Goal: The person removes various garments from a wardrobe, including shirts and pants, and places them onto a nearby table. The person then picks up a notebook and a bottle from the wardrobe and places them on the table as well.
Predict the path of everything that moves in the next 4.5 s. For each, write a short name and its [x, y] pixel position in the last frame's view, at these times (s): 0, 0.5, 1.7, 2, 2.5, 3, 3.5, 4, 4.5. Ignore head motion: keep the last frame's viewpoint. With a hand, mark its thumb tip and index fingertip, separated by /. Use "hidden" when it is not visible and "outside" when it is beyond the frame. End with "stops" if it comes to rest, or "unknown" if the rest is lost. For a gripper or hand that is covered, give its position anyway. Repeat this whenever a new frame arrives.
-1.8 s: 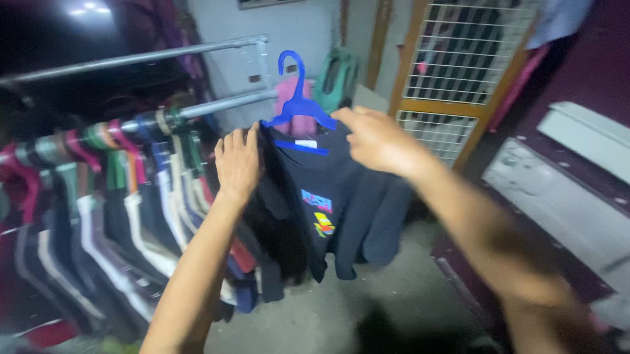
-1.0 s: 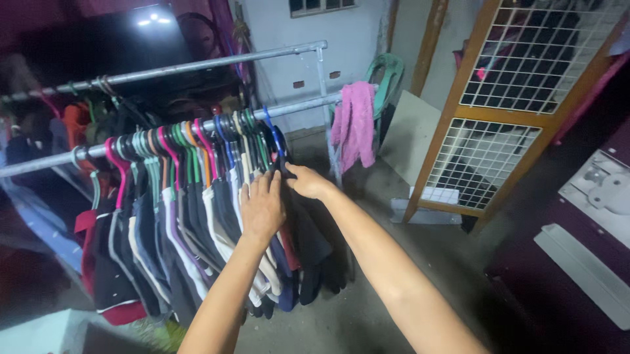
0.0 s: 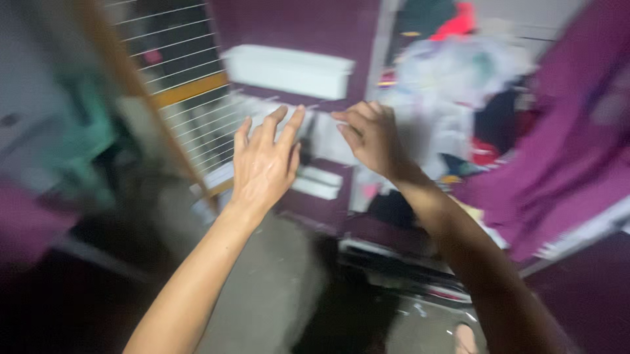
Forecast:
pink printed T-shirt on light blue hanger: [566, 157] [566, 157] outside [456, 176] [107, 289] outside outside outside outside
left hand: [295, 146]/[299, 107] [568, 36]/outside [508, 3]/outside [294, 48]/outside outside outside outside [51, 280]/[28, 258] [294, 185]/[296, 161]
right hand: [338, 128]/[334, 118] outside outside outside [133, 103]/[136, 81] outside outside [78, 270]/[75, 269] [300, 185]/[297, 174]

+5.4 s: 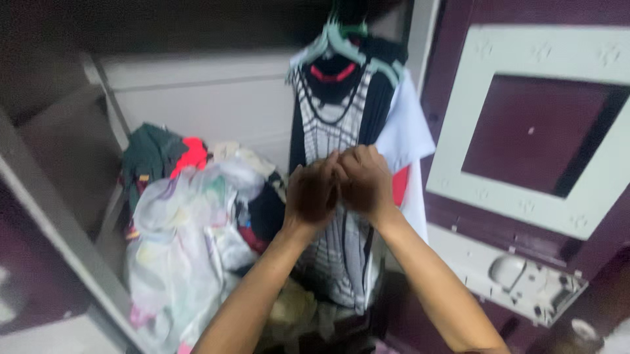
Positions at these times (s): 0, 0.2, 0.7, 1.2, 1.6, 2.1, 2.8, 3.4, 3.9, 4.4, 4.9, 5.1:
striped tank top on light blue hanger: [335, 211] [335, 211] [334, 189] [310, 196] [266, 255] outside hidden hidden hidden hidden hidden hidden
left hand: [335, 184]/[334, 152] [340, 145]/[337, 110] [308, 143]/[309, 106] [248, 152]/[230, 107] [78, 178]/[55, 145] unknown
right hand: [338, 171]/[341, 164] [348, 112]/[353, 96] [359, 64]/[363, 59] [329, 82]/[347, 69] [251, 98]/[277, 84] outside unknown

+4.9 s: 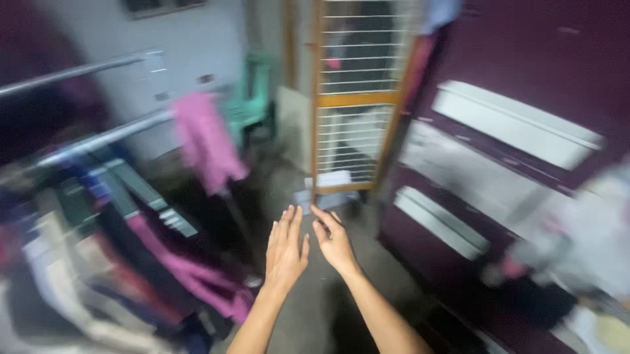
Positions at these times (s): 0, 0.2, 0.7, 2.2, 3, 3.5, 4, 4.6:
black logo shirt on light blue hanger: hidden hidden hidden outside outside [395, 204] [250, 220] [187, 255]
left hand: [305, 236]/[297, 207] [371, 217]/[364, 183] [612, 248]/outside outside outside [278, 128]/[275, 109] [168, 207]/[153, 168] [132, 243]/[132, 227]
right hand: [314, 224]/[312, 208] [398, 217]/[402, 198] outside unknown

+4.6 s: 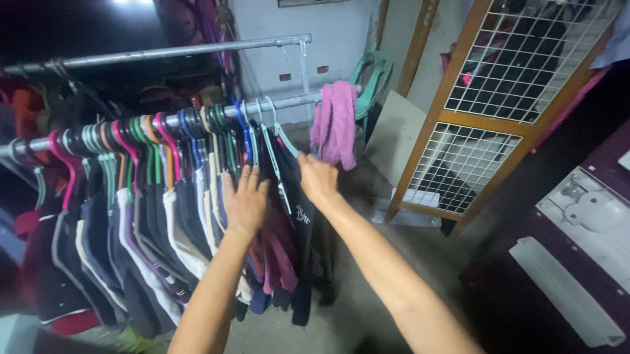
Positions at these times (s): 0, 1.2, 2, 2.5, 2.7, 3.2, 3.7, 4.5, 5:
left hand: [263, 192]/[266, 178] outside unknown
right hand: [306, 172]/[298, 152] outside unknown

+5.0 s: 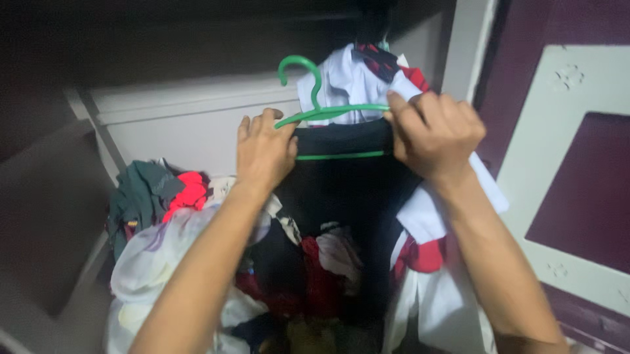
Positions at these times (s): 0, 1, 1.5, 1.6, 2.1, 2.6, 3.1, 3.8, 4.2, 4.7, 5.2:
black pants on green hanger: [354, 192] [343, 227] [283, 199] [288, 202] [281, 178] [265, 191] [304, 217] [258, 179] [256, 183] [266, 197] outside
left hand: [294, 141]/[297, 121] [230, 206]/[241, 191] [192, 239]/[195, 213] [198, 237]/[201, 208] [200, 233]/[198, 220] [181, 229]/[183, 210] [205, 253]/[208, 235] [172, 223]/[165, 213] [180, 254]/[179, 239] [92, 263]/[90, 233] outside
right hand: [385, 109]/[391, 97] [324, 274]/[324, 263] [310, 269]/[331, 229] [309, 270]/[330, 235] [319, 259]/[342, 243] [289, 210]/[310, 207] [308, 285]/[327, 262] [303, 240]/[328, 211] [319, 258]/[340, 235] [287, 202]/[297, 173] [9, 348]/outside

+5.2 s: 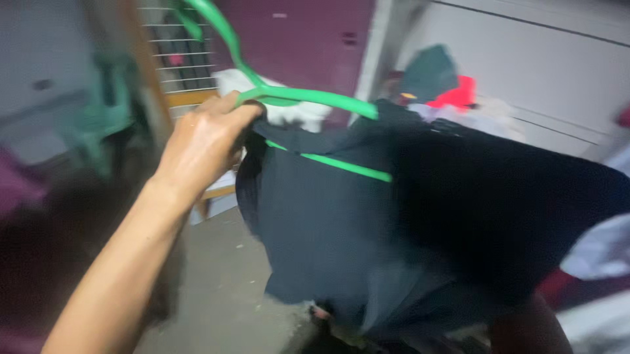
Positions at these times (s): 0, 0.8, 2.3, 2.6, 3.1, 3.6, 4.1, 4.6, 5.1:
black pants on green hanger: [384, 226] [87, 287] outside outside hidden hidden hidden hidden hidden
white collared blouse on black hanger: [600, 251] [600, 251] [600, 251] [600, 251] [600, 251] [600, 251] outside outside [508, 142]
left hand: [231, 143]/[255, 113] outside outside [30, 256]/[22, 237] [217, 216]/[223, 193] [393, 208]/[428, 182] [574, 150]/[629, 138] [534, 140]/[563, 116] [460, 92]/[468, 84]
right hand: [407, 105]/[384, 88] [23, 231]/[4, 215] outside [60, 235]/[50, 231] [235, 206]/[236, 192] [426, 201]/[434, 188] outside outside outside

